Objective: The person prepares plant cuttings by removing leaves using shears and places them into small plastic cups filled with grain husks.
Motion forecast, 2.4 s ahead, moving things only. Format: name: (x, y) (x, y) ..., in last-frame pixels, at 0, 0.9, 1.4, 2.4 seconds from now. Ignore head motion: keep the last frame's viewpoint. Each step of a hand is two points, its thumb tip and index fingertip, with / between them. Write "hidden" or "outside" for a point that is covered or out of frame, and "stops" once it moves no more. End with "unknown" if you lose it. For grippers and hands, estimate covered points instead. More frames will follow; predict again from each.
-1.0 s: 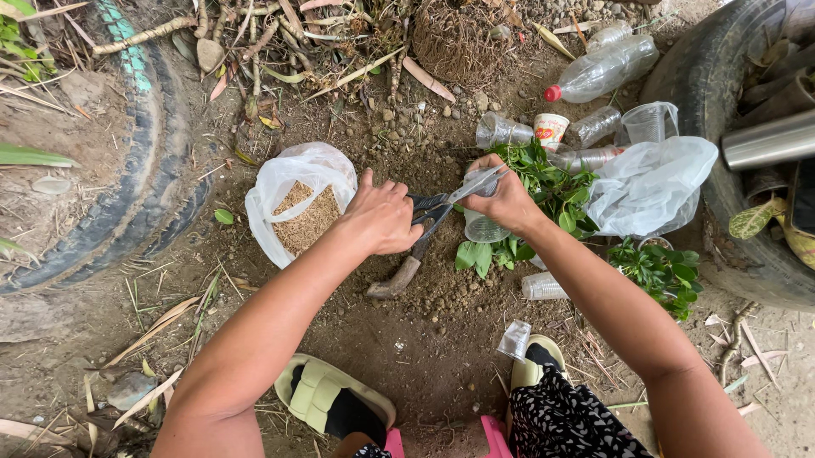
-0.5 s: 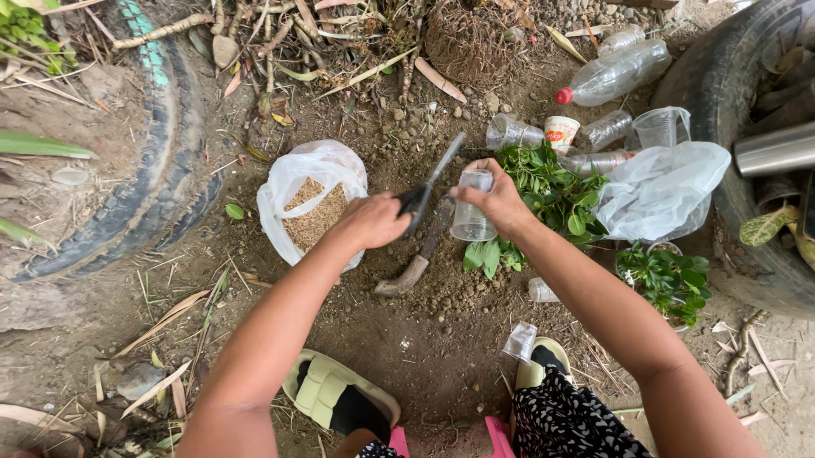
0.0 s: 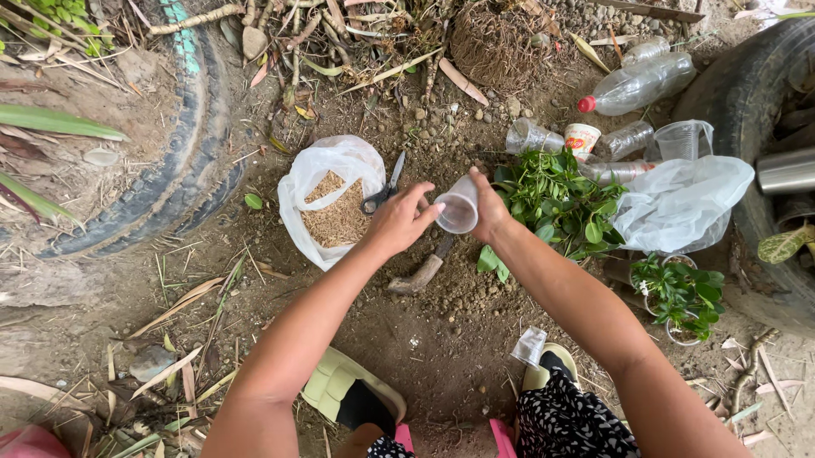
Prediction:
clear plastic cup: (460, 206) (416, 218) (431, 218) (430, 213)
wooden-handled garden knife: (437, 256) (494, 227) (501, 229) (501, 229)
left hand: (436, 208)/(428, 189) (402, 214)/(405, 215) (418, 215)/(417, 214) (419, 215)/(418, 210)
right hand: (478, 169)/(459, 187) (502, 251)/(485, 243) (449, 287)/(430, 231) (466, 208)/(465, 200)

